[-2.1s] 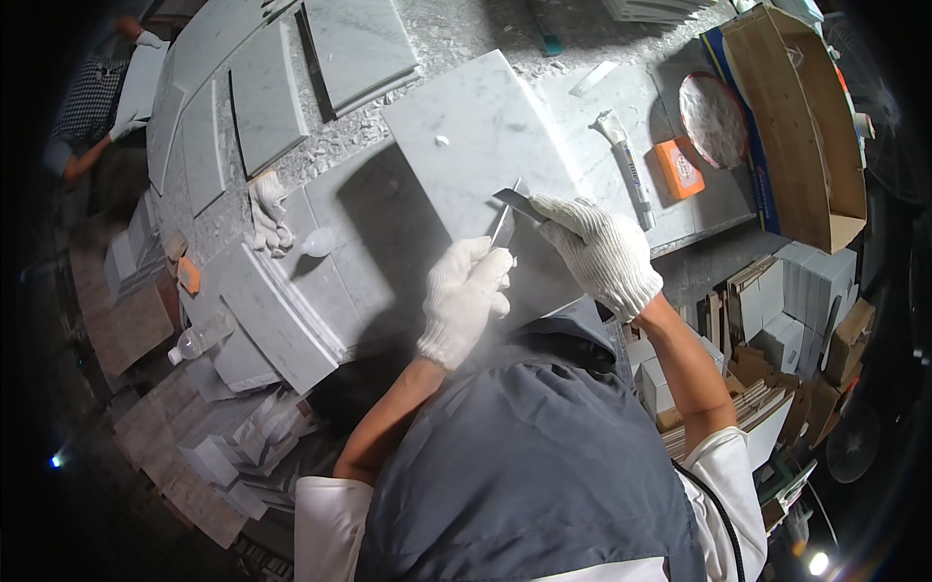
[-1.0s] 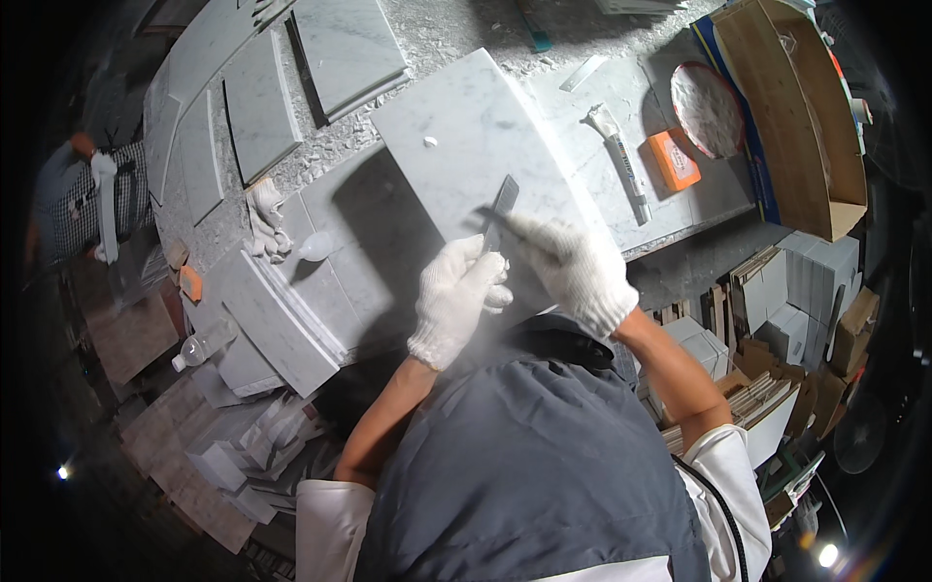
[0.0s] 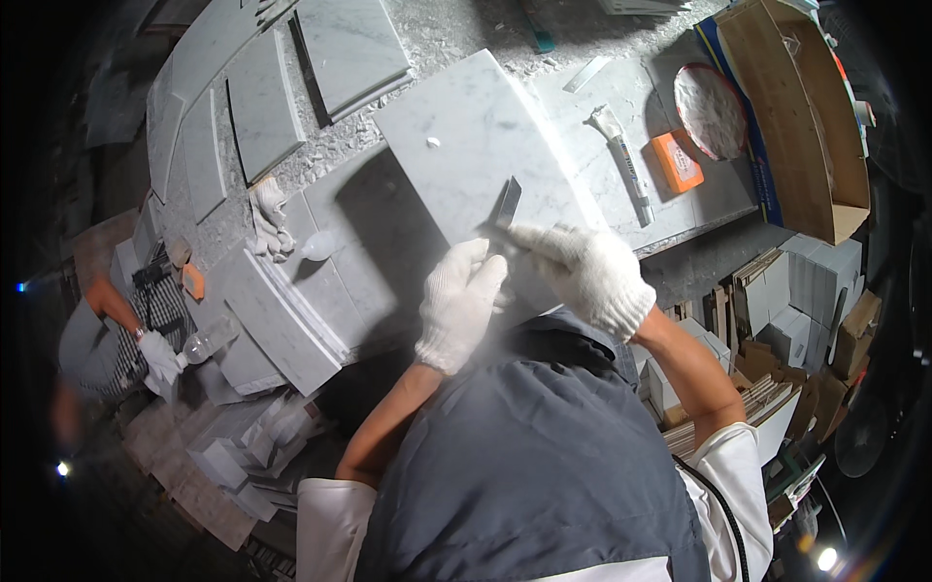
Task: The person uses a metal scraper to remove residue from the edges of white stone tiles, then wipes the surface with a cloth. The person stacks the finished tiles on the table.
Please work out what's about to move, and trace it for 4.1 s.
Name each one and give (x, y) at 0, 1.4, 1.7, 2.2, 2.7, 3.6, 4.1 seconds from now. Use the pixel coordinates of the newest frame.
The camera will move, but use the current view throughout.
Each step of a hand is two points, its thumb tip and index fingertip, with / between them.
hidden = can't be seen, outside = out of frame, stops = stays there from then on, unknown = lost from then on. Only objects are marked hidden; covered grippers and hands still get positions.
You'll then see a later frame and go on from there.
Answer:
dark metal scraper blade: (504, 234) (507, 227) (529, 220) (535, 210) (548, 205) (555, 206) (561, 201)
silver metal scraper blade: (505, 210) (504, 206) (517, 220) (514, 224) (513, 223) (533, 211) hidden
left hand: (501, 259)/(490, 247) (486, 252)/(476, 230) (478, 256)/(490, 236) (485, 262)/(490, 244) (481, 262)/(485, 244) (502, 247)/(494, 234) (462, 216)/(452, 203)
right hand: (532, 257)/(507, 230) (538, 258)/(521, 224) (563, 248)/(544, 216) (557, 254)/(536, 224) (568, 236)/(559, 202) (571, 238)/(582, 195) (570, 234)/(581, 199)

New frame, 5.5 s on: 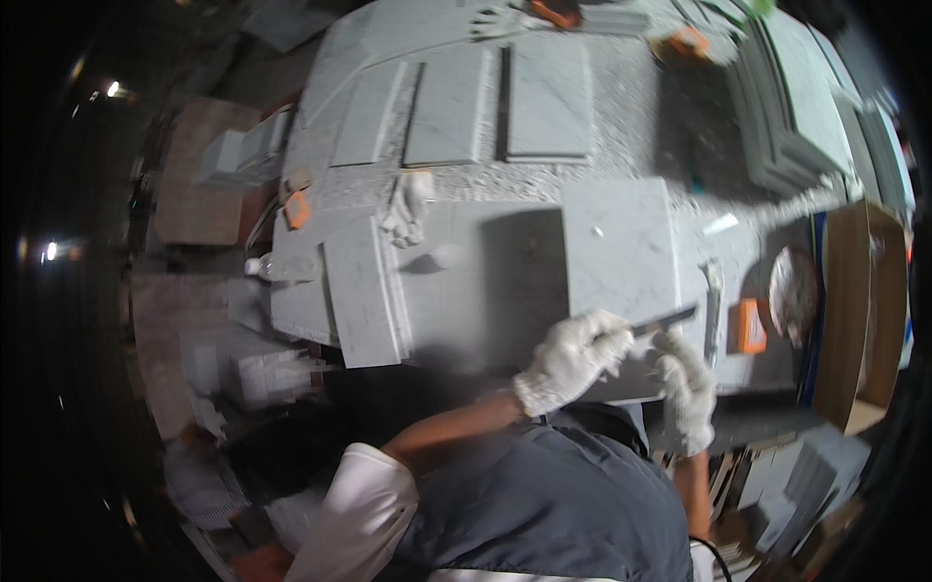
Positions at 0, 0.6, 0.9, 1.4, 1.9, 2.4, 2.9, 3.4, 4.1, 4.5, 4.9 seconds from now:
dark metal scraper blade: hidden (685, 300) (644, 263) (604, 233) (600, 217) (647, 268) stops
small plastic glue bottle: (441, 258) (441, 258) (441, 258) (457, 262) (488, 266) (533, 261) (548, 236) (555, 232) stops
left hand: (623, 335)/(624, 334) (471, 291)/(432, 274) (463, 257)/(426, 246) (472, 261)/(451, 249) (507, 268)/(489, 243) (545, 274)/(527, 238) (540, 248)/(542, 212) (538, 236)/(548, 212) stops
right hand: (662, 359)/(664, 332) (677, 326)/(673, 314) (659, 293)/(662, 258) (625, 248)/(600, 218) (624, 231)/(604, 204) (657, 307)/(662, 277) stops

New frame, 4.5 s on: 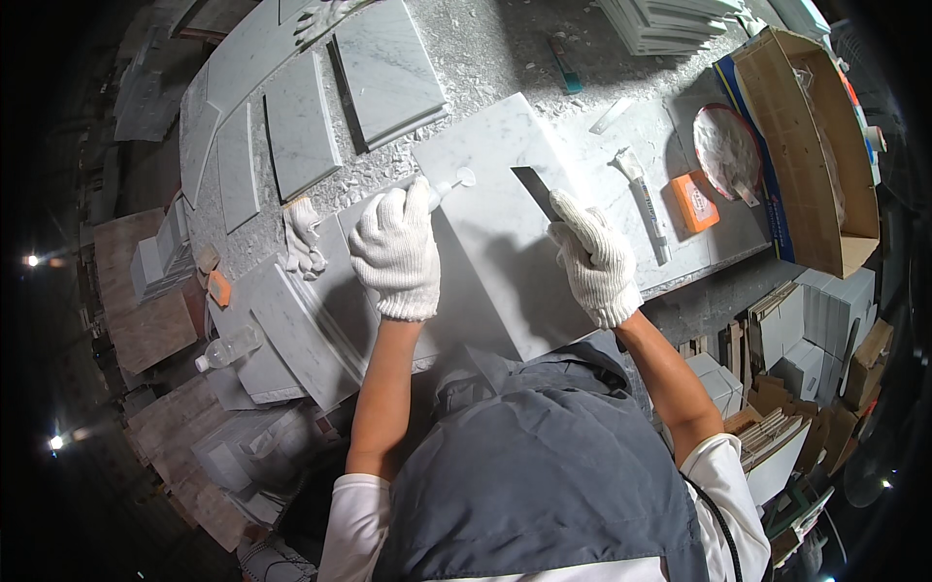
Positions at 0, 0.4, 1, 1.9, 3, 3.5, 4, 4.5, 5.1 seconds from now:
dark metal scraper blade: (536, 192) (538, 192) (572, 205) (572, 249) (635, 238) (584, 193) (490, 174) (491, 183) (480, 187)
small plastic glue bottle: (434, 194) (435, 194) (364, 251) stops
left hand: (415, 204)/(417, 182) (421, 206)/(419, 185) (380, 242)/(360, 238) (469, 243)/(420, 212) (462, 171)/(417, 130) (428, 182)/(384, 144) (485, 243)/(446, 221) stops
right hand: (568, 230)/(554, 195) (571, 233)/(556, 195) (579, 252)/(595, 196) (589, 262)/(579, 247) (629, 254)/(630, 232) (591, 231)/(597, 201) (509, 213)/(503, 173) (500, 219)/(495, 174) (503, 225)/(491, 183)

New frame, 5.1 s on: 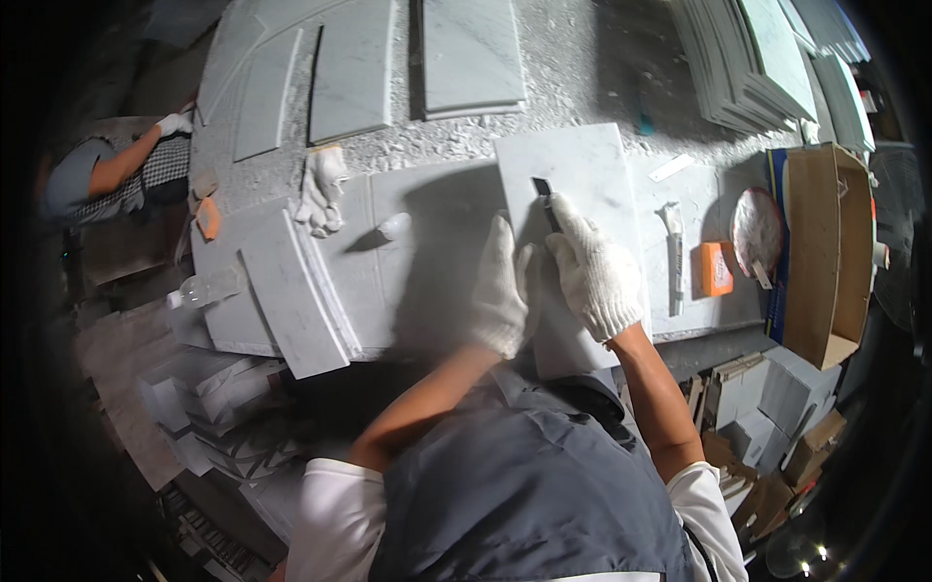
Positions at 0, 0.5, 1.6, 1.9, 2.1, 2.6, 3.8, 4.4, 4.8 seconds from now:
dark metal scraper blade: (546, 199) (655, 244) (734, 314) (731, 332) (737, 339) (734, 328) (721, 318) (721, 319) (717, 326)
small white wiping cloth: (670, 217) (670, 217) (670, 217) (670, 217) (670, 217) (662, 209) (520, 293) (517, 286) (515, 280)
left hand: (528, 254)/(497, 222) (538, 237)/(556, 201) (616, 360)/(627, 319) (585, 147)/(580, 100) (655, 220)/(660, 208) (665, 203)/(661, 196) (513, 299)/(517, 287) (483, 263)/(471, 258) (512, 280)/(509, 268)
right hand: (558, 243)/(558, 199) (645, 282)/(660, 248) (714, 344)/(732, 319) (710, 360)/(726, 339) (720, 363)/(735, 345) (722, 352)/(733, 335) (710, 333)/(727, 310) (707, 343)/(723, 321) (705, 350)/(720, 327)

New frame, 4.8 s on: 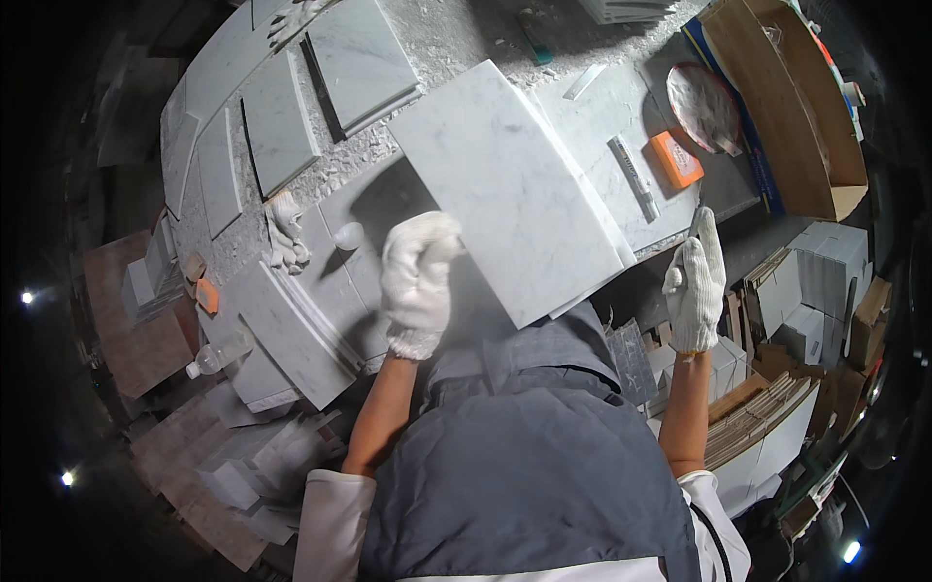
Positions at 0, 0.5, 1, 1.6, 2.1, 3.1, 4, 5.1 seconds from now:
dark metal scraper blade: (696, 212) (684, 210) (672, 196) (685, 200) (670, 183) (681, 208) (693, 219) (690, 234)
small white wiping cloth: (453, 239) hidden hidden hidden (440, 220) (522, 209) hidden (427, 262)
left hand: (444, 237)/(440, 229) (417, 258)/(408, 241) (412, 246)/(402, 238) (402, 263)/(396, 245) (443, 220)/(429, 206) (507, 212)/(507, 213) (420, 276)/(419, 256) (497, 145)/(473, 93)
right hand: (692, 241)/(702, 213) (678, 242)/(688, 215) (667, 231)/(678, 199) (677, 233)/(689, 204) (666, 221)/(676, 187) (679, 239)/(683, 211) (686, 250)/(683, 222) (689, 241)/(679, 231)

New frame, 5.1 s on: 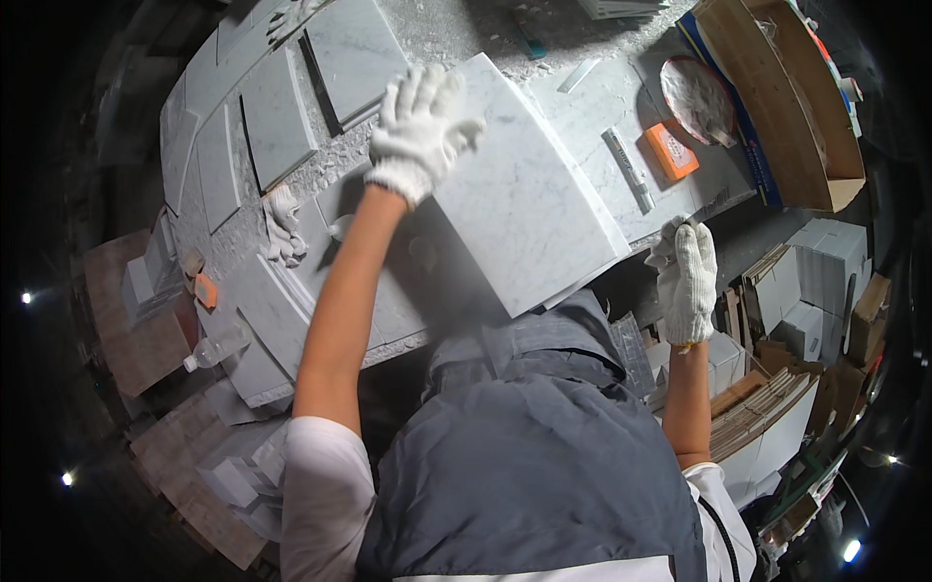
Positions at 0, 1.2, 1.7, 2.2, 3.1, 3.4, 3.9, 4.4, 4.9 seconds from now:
white marble tile: (498, 182) (486, 194) (418, 174) (290, 123) (313, 107) stops
dark metal scraper blade: (684, 224) (531, 233) (541, 203) (511, 181) (518, 181) (522, 182) (340, 51) (362, 152) (470, 34)
left hand: (491, 136)/(468, 86) (466, 219)/(445, 233) (354, 208)/(376, 206) (260, 145)/(268, 144) (284, 119)/(287, 131) (284, 118)/(284, 133) (284, 118)/(288, 129) (288, 118)/(294, 121) (277, 123)/(285, 125)
right hand: (683, 231)/(673, 221) (550, 256)/(548, 244) (540, 226)/(541, 214) (530, 190)/(520, 175) (521, 188)/(523, 181) (525, 194)/(527, 183) (347, 67)/(357, 69) (373, 148)/(381, 152) (450, 52)/(449, 49)

